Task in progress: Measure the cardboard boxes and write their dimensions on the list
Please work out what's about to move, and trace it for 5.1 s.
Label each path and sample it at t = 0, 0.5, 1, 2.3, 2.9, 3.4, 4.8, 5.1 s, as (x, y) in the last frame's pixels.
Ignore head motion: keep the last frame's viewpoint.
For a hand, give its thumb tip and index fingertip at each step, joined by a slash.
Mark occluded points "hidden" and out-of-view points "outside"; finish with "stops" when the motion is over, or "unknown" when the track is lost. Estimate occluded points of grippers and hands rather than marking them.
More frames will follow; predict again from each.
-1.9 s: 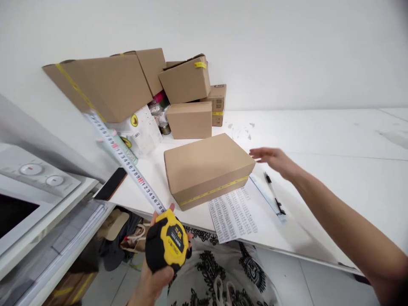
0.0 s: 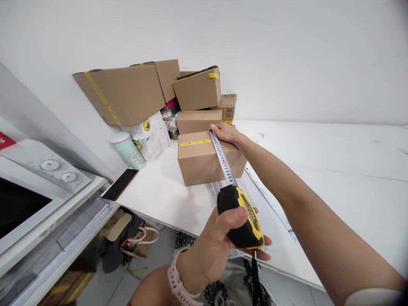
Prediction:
yellow and black tape measure: (241, 218) (244, 220) (246, 229) (194, 136) (190, 134) stops
black and clear pen: (290, 213) (290, 213) (290, 213) (287, 196) (286, 191) stops
left hand: (247, 207)/(253, 209) (252, 216)/(253, 213) (271, 246)/(255, 215) (201, 140)/(197, 127) (254, 197)/(256, 196) (252, 209)/(253, 206) stops

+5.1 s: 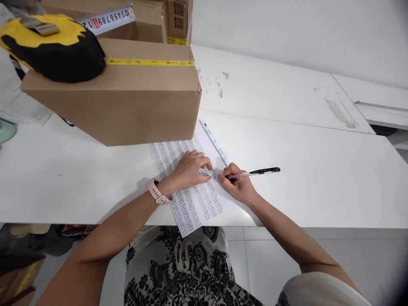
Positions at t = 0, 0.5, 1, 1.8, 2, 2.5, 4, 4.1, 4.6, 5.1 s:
black and clear pen: (250, 173) (250, 172) (250, 171) (251, 171) (251, 171) (251, 169) (252, 168) (253, 169) (244, 164) (238, 164)
left hand: (207, 175)/(208, 171) (208, 176)/(208, 172) (207, 176)/(208, 171) (207, 175)/(208, 171) (207, 175)/(208, 172) (207, 175)/(208, 171) (207, 175)/(208, 172) (207, 175)/(208, 172) (199, 153)/(199, 151) (92, 64)/(21, 14)
right hand: (217, 176)/(227, 179) (217, 176)/(227, 180) (218, 176)/(227, 179) (220, 174)/(228, 178) (219, 174)/(227, 178) (219, 174)/(228, 177) (219, 173)/(229, 177) (221, 170)/(230, 175) (248, 155)/(236, 148) (246, 152)/(240, 144)

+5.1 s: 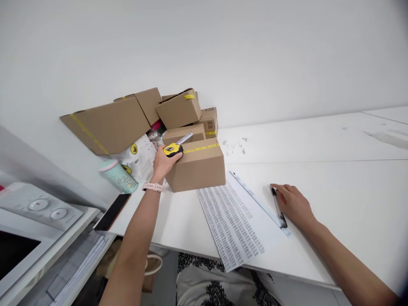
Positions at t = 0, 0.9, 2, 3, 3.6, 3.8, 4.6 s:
yellow and black tape measure: (173, 150) (149, 214) (182, 176) (130, 198) stops
cardboard box with yellow tape: (194, 165) (203, 187) (203, 191) stops
black and clear pen: (279, 207) (279, 219) stops
left hand: (182, 154)/(167, 145) (144, 215)/(145, 202) (182, 162)/(187, 174) (125, 188)/(134, 193) (126, 184)/(135, 187) stops
right hand: (280, 192)/(271, 186) (233, 208)/(228, 192) (226, 152)/(221, 153) (218, 160)/(214, 158) (224, 157)/(214, 159) (223, 159)/(214, 160) (222, 160)/(214, 160)

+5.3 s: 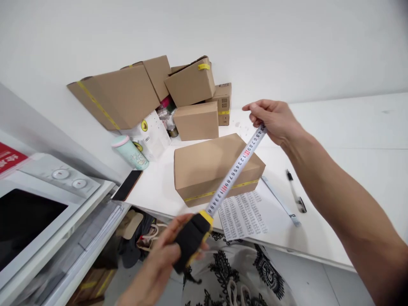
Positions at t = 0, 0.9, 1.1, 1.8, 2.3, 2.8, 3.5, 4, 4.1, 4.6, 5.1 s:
yellow and black tape measure: (192, 240) (258, 236) (260, 239) (266, 248) (264, 247) (261, 250) (246, 254) (176, 220) (164, 210) (192, 212) (260, 235)
cardboard box with yellow tape: (217, 169) (217, 169) (217, 169) (217, 169) (217, 169) (217, 169) (217, 169) (215, 170) (215, 164) (220, 162) (208, 144)
left hand: (182, 244)/(194, 219) (244, 241)/(264, 217) (246, 242)/(260, 216) (248, 254)/(264, 223) (263, 255)/(271, 224) (247, 253)/(263, 224) (232, 262)/(254, 234) (169, 232)/(166, 201) (157, 228)/(160, 188) (181, 221)/(195, 180) (254, 226)/(265, 210)
right hand: (245, 102)/(243, 111) (214, 131)/(211, 134) (212, 136)/(214, 140) (210, 140)/(214, 142) (210, 140)/(215, 142) (211, 140)/(215, 142) (212, 125)/(215, 131) (258, 177)/(247, 168) (254, 161)/(247, 148) (241, 136)/(243, 128) unknown

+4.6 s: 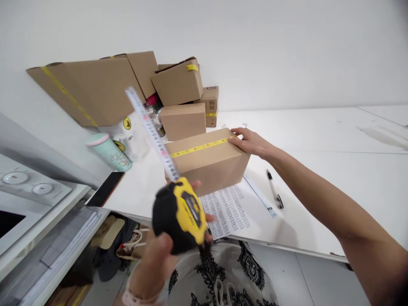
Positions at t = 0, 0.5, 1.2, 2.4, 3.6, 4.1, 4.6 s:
yellow and black tape measure: (180, 216) (246, 231) (266, 250) (184, 171) (196, 194) (191, 193) (191, 193)
cardboard box with yellow tape: (207, 163) (195, 143) stops
black and clear pen: (275, 189) (275, 189) (275, 189) (274, 191) (279, 185) (270, 194) (270, 197)
left hand: (167, 226)/(182, 182) (241, 226)/(250, 209) (274, 261)/(260, 220) (198, 181)/(179, 156) (197, 201)/(202, 178) (265, 249)/(255, 211) (246, 228)/(250, 213)

